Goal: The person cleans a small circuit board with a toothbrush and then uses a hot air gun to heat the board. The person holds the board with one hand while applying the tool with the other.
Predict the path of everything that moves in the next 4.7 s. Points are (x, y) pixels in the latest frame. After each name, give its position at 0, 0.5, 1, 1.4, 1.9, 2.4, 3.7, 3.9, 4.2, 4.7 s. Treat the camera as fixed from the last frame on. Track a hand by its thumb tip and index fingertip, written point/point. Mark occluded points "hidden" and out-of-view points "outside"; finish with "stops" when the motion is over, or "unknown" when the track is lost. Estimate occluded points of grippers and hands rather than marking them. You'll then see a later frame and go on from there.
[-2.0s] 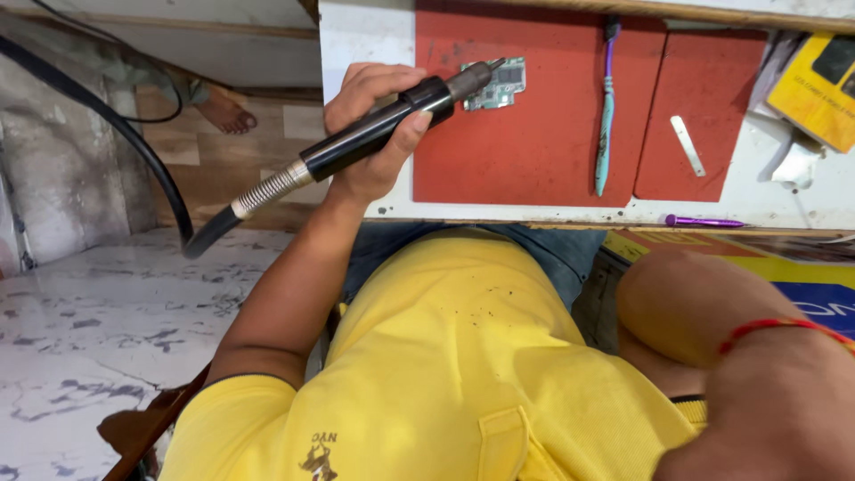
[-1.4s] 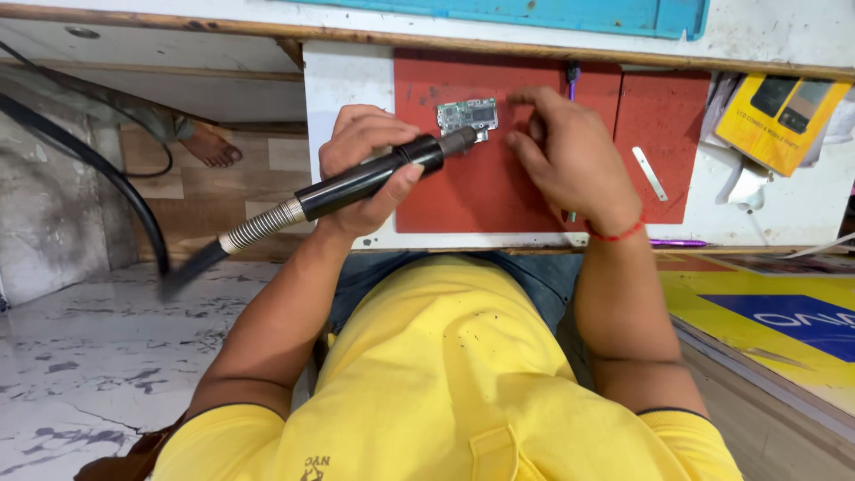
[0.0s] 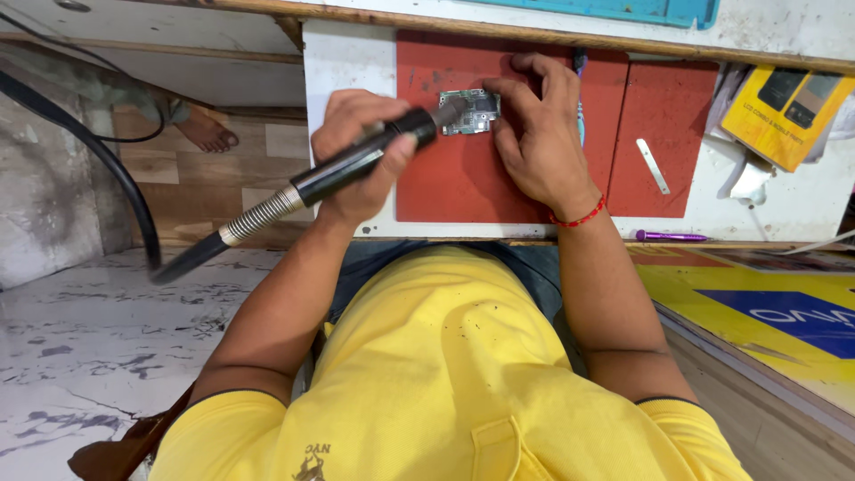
black hot air gun: (350, 163) (341, 163) (348, 167) (341, 158) (326, 163) (348, 168) (345, 157) (349, 154) (350, 161) (359, 168)
small green circuit board: (469, 111) (468, 111) (473, 105) (466, 112) (484, 98) (484, 101) (473, 101) (468, 107) (466, 113) (465, 115)
left hand: (408, 136)/(398, 112) (412, 149)/(404, 132) (403, 142)/(394, 120) (411, 140)/(399, 117) (395, 137)/(389, 123) (408, 140)/(397, 118) (416, 145)/(402, 119) (421, 141)/(409, 115) (422, 149)/(409, 120) (418, 149)/(402, 122)
right hand: (502, 124)/(490, 86) (501, 123)/(490, 85) (503, 118)/(499, 79) (495, 123)/(491, 87) (509, 114)/(509, 74) (504, 125)/(500, 77) (501, 123)/(499, 69) (500, 125)/(496, 75) (500, 127)/(494, 80) (495, 123)/(491, 82)

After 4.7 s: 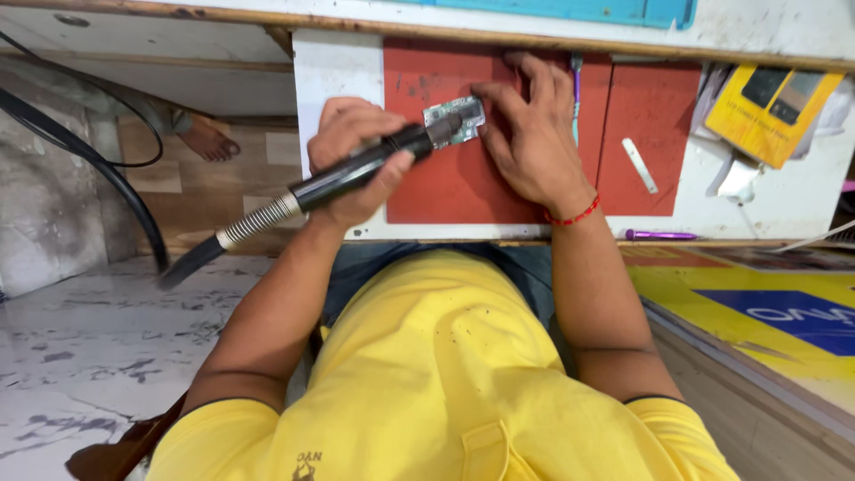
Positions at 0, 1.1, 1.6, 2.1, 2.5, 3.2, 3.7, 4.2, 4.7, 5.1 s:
black hot air gun: (349, 174) (337, 156) (343, 161) (349, 169) (338, 164) (340, 167) (352, 167) (354, 182) (341, 193) (337, 177)
small green circuit board: (454, 120) (454, 115) (454, 112) (457, 109) (462, 107) (462, 106) (457, 113) (457, 111) (467, 100) (468, 107)
left hand: (406, 154)/(391, 128) (398, 138)/(386, 115) (412, 151)/(400, 127) (417, 158)/(404, 132) (401, 143)/(389, 124) (410, 153)/(396, 128) (419, 155)/(406, 129) (412, 158)/(401, 135) (400, 173)/(389, 147) (399, 160)/(389, 129)

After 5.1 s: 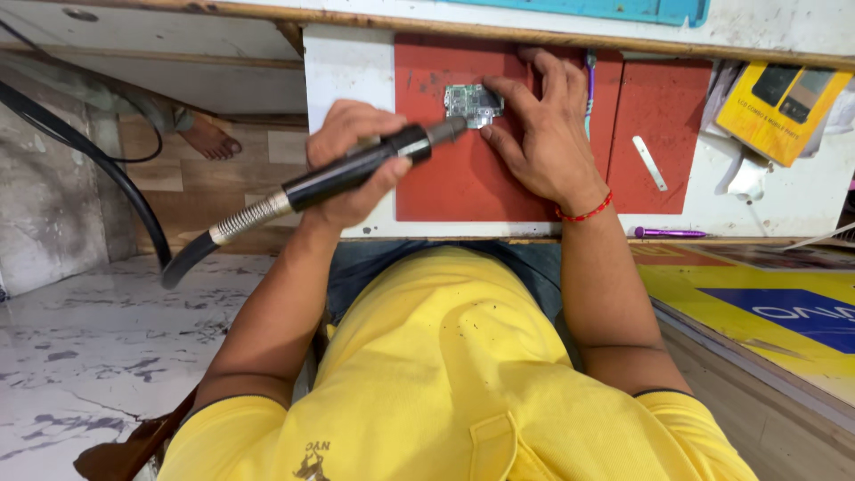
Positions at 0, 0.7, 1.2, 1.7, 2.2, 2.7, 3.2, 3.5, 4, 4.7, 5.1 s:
black hot air gun: (345, 174) (358, 178) (357, 173) (355, 168) (345, 168) (328, 162) (341, 159) (343, 163) (355, 175) (348, 168) (339, 162)
small green circuit board: (474, 104) (469, 101) (460, 113) (461, 112) (465, 107) (465, 107) (467, 110) (463, 117) (461, 116) (464, 108) (466, 104)
left hand: (408, 157)/(397, 126) (416, 155)/(403, 130) (415, 151)/(404, 122) (414, 148)/(400, 119) (404, 150)/(392, 126) (390, 140)/(379, 119) (406, 148)/(395, 121) (414, 152)/(400, 126) (418, 162)/(405, 134) (412, 154)/(398, 128) (404, 143)/(388, 119)
right hand: (487, 134)/(488, 84) (489, 125)/(495, 75) (491, 125)/(487, 88) (490, 123)/(489, 86) (495, 119)/(495, 82) (491, 120)/(489, 83) (491, 121)/(488, 86) (489, 125)/(486, 91) (489, 126)/(487, 90) (490, 119)/(492, 79) (477, 130)/(484, 77)

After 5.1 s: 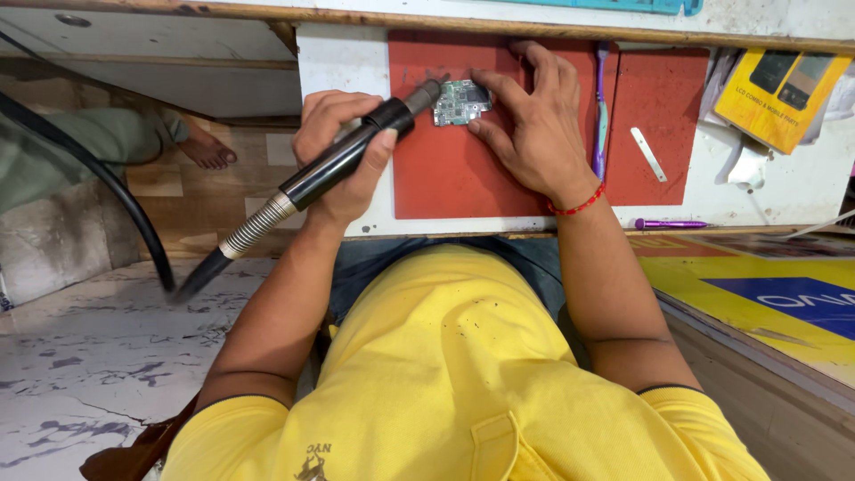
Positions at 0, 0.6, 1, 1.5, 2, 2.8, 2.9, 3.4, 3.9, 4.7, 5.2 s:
black hot air gun: (334, 163) (350, 175) (330, 159) (332, 161) (347, 167) (356, 180) (342, 169) (335, 167) (355, 178) (348, 175) (345, 166)
left hand: (399, 142)/(383, 119) (409, 150)/(397, 131) (399, 140)/(385, 121) (403, 146)/(385, 124) (414, 155)/(397, 123) (414, 161)/(400, 131) (413, 159)/(399, 134) (398, 143)/(382, 116) (414, 161)/(400, 131) (408, 156)/(396, 132) (407, 149)/(390, 119)
right hand: (473, 127)/(478, 73) (479, 126)/(484, 77) (481, 125)/(486, 74) (488, 117)/(488, 79) (488, 120)/(484, 85) (485, 117)/(479, 76) (483, 114)/(482, 74) (499, 101)/(499, 64) (493, 114)/(489, 83) (486, 115)/(482, 76) (487, 119)/(480, 86)

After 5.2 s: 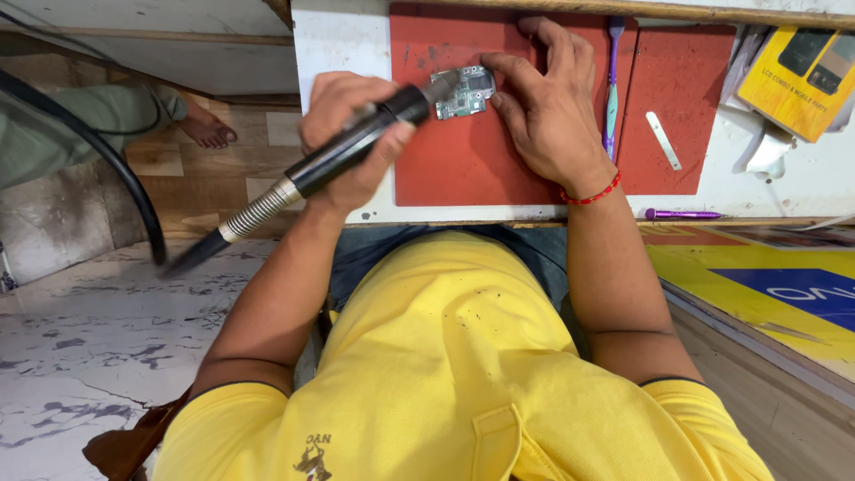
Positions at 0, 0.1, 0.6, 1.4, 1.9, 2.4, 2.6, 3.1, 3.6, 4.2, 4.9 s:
small green circuit board: (462, 92) (463, 91) (463, 90) (464, 90) (472, 79) (477, 77) (476, 77) (471, 86) (466, 91) (464, 92) (473, 80)
left hand: (410, 131)/(392, 98) (413, 138)/(399, 107) (417, 141)/(404, 108) (416, 135)/(399, 107) (406, 132)/(390, 103) (411, 126)/(391, 98) (410, 122)/(390, 89) (423, 133)/(407, 105) (423, 140)/(408, 107) (416, 136)/(400, 104) (415, 134)/(399, 103)
right hand: (494, 99)/(488, 64) (493, 98)/(489, 60) (494, 98)/(491, 60) (493, 100)/(486, 59) (503, 92)/(499, 51) (507, 89)/(507, 53) (506, 89)/(505, 50) (500, 95)/(497, 56) (496, 101)/(490, 61) (494, 98)/(491, 59) (502, 93)/(502, 54)

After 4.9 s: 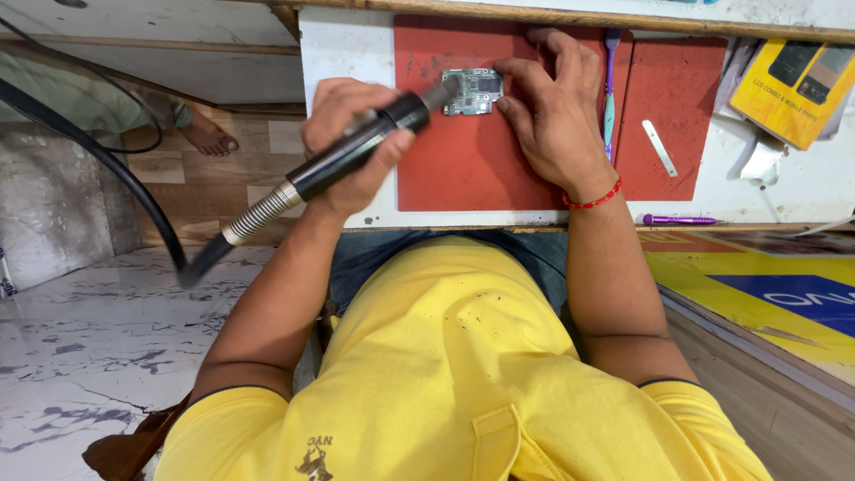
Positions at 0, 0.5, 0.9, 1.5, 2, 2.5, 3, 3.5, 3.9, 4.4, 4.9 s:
black hot air gun: (345, 155) (355, 160) (348, 157) (361, 172) (357, 167) (354, 163) (353, 150) (349, 155) (354, 162) (347, 155) (337, 157)
left hand: (416, 143)/(400, 112) (424, 149)/(411, 119) (419, 145)/(404, 118) (422, 150)/(408, 121) (420, 146)/(407, 119) (421, 147)/(408, 119) (421, 138)/(404, 108) (419, 151)/(409, 124) (415, 139)/(403, 115) (406, 132)/(391, 106) (396, 131)/(386, 111)

